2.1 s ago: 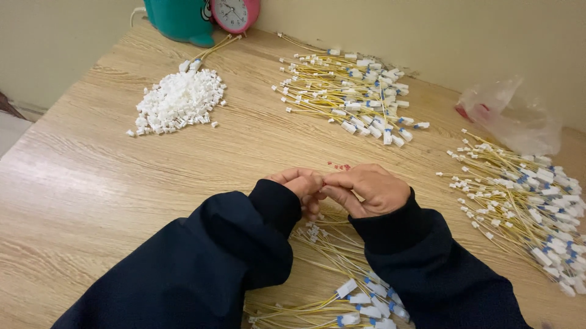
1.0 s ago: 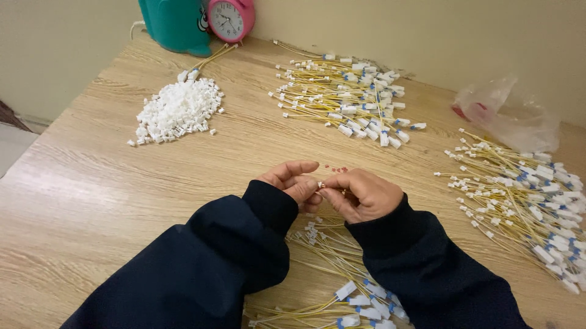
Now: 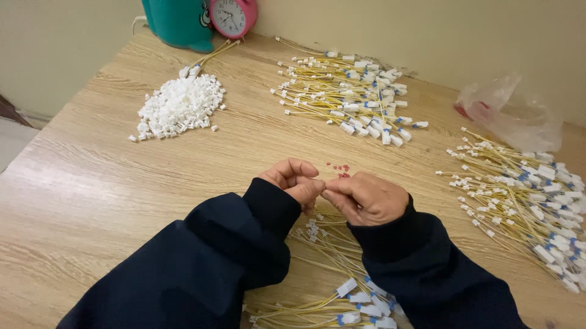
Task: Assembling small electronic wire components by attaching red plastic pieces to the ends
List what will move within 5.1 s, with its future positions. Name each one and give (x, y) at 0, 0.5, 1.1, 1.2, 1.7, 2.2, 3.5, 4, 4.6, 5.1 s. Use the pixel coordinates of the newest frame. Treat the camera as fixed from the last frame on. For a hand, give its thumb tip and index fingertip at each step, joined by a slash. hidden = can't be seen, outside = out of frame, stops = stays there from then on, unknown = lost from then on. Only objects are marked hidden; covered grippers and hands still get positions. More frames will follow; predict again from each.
yellow and white wire with connectors: (348, 196) (353, 196) (355, 196) (355, 198) (354, 200) (350, 195) (358, 216) stops
yellow and white wire with connectors: (381, 112) (381, 112) (381, 112) (381, 112) (381, 112) (381, 112) (381, 112) (381, 112) (385, 112) (353, 174)
left hand: (320, 187)/(312, 175) (321, 183)/(314, 170) (327, 188)/(322, 174) (327, 190)/(322, 169) (327, 194)/(321, 169) (321, 184)/(319, 166) (322, 200)/(330, 193) (325, 220)/(331, 214) (325, 215)/(332, 198) (303, 161)/(306, 150)
right hand: (330, 193)/(321, 185) (332, 187)/(331, 177) (331, 192)/(331, 181) (331, 193)/(332, 183) (337, 194)/(338, 186) (338, 195)/(335, 186) (393, 149)/(397, 139) (396, 142)/(396, 136) (390, 135)/(397, 132) (403, 183)/(402, 182)

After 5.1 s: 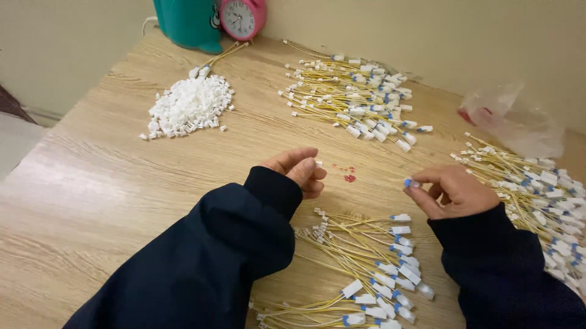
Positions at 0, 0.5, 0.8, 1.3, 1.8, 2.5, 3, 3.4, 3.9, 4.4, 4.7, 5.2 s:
yellow and white wire with connectors: (366, 175) (372, 180) (368, 191) (357, 209) (354, 208) (353, 204) (359, 200) (359, 201) (367, 194) (373, 193) (369, 193) (376, 193)
left hand: (312, 162)/(315, 152) (319, 170)/(325, 164) (323, 183)/(323, 174) (328, 200)/(329, 189) (326, 197)/(328, 186) (324, 194)/(326, 181) (325, 185)/(327, 176) (332, 185)/(330, 182) (330, 183)/(328, 187) (330, 184)/(329, 187) (327, 182)/(324, 174) (327, 177)/(327, 176)
right hand: (410, 187)/(409, 186) (417, 190)/(417, 195) (406, 210)/(411, 197) (341, 167)/(343, 165) (335, 165)/(338, 163) (329, 167)/(335, 164) (336, 164)/(335, 176) (338, 174)/(338, 177) (335, 176)/(334, 174) (336, 181)/(335, 175) (341, 180)/(341, 176) (340, 182)/(339, 180)

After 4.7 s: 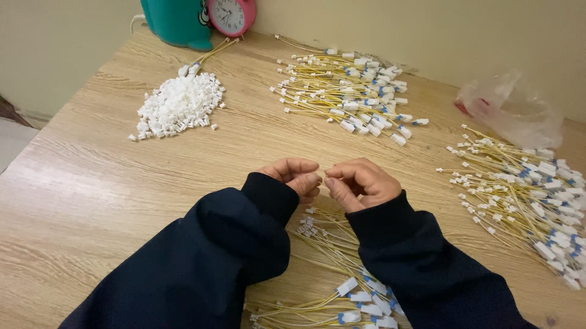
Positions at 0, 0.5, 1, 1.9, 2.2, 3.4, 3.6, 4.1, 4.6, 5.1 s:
left hand: (318, 178)/(314, 170) (317, 173)/(318, 172) (321, 176)/(322, 173) (322, 179)/(322, 177) (321, 181)/(322, 180) (321, 180)/(323, 180) (324, 181)/(324, 181) stops

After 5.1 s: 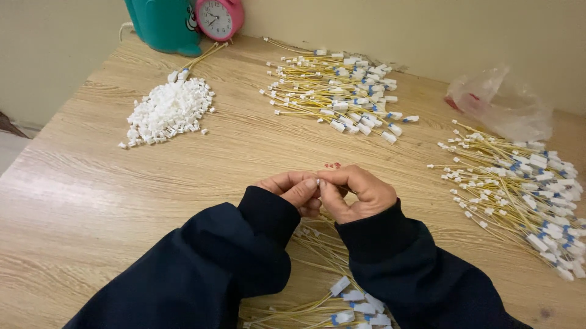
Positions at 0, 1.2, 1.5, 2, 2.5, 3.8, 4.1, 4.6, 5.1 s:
yellow and white wire with connectors: (349, 193) (346, 236) (346, 236) (346, 236) (346, 236) hidden hidden hidden hidden
yellow and white wire with connectors: hidden hidden hidden (346, 100) (340, 159) (336, 208) stops
left hand: (315, 182)/(318, 181) (319, 244)/(309, 235) (318, 236)/(309, 230) (310, 194)/(310, 183) (282, 152)/(286, 142) (299, 175)/(300, 175) stops
right hand: (321, 180)/(318, 170) (361, 132)/(365, 125) (356, 135)/(364, 131) (382, 112)/(392, 103) (387, 177)/(395, 170) (329, 167)/(332, 166) (326, 166)/(329, 165) (334, 162)/(335, 160) (329, 167)/(334, 166)

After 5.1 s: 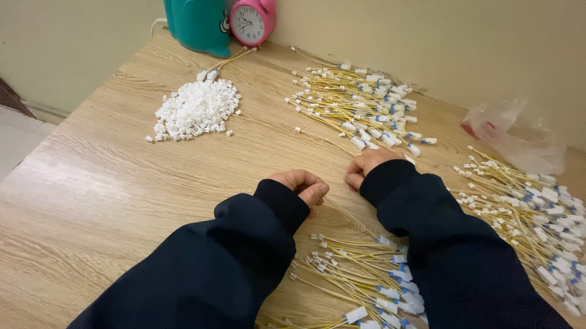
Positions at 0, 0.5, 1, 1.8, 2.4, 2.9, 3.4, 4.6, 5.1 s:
yellow and white wire with connectors: (356, 221) (358, 228) (355, 219) (348, 213) (344, 205) (338, 223) (335, 220) (372, 247) (373, 248)
left hand: (325, 187)/(324, 188) (332, 193)/(330, 191) (335, 193)/(337, 191) (327, 183)/(328, 183) (318, 173)/(319, 161) (312, 170)/(318, 161) (311, 167)/(315, 158) (344, 202)/(345, 203) (346, 200)/(349, 202)
right hand: (347, 179)/(352, 178) (349, 176)/(352, 180) (333, 194)/(335, 193) (353, 188)/(350, 184) (355, 193)/(355, 187) (285, 200)/(284, 200) (292, 196)/(294, 193) (356, 206)/(356, 199) (353, 201)/(351, 196)

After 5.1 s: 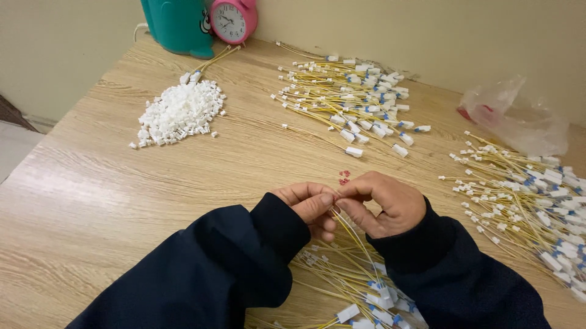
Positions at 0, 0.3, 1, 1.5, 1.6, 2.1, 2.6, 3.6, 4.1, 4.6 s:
yellow and white wire with connectors: (361, 245) (360, 244) (354, 246) (355, 246) (355, 246) (349, 248) (350, 251) (352, 252) (348, 207) (349, 220)
left hand: (331, 198)/(336, 199) (331, 198)/(336, 199) (331, 196)/(337, 197) (329, 197)/(333, 197) (331, 196)/(335, 198) (331, 191)/(335, 194) (332, 195)/(335, 194) (330, 198)/(334, 198) (317, 182)/(321, 176) (334, 200)/(338, 199)

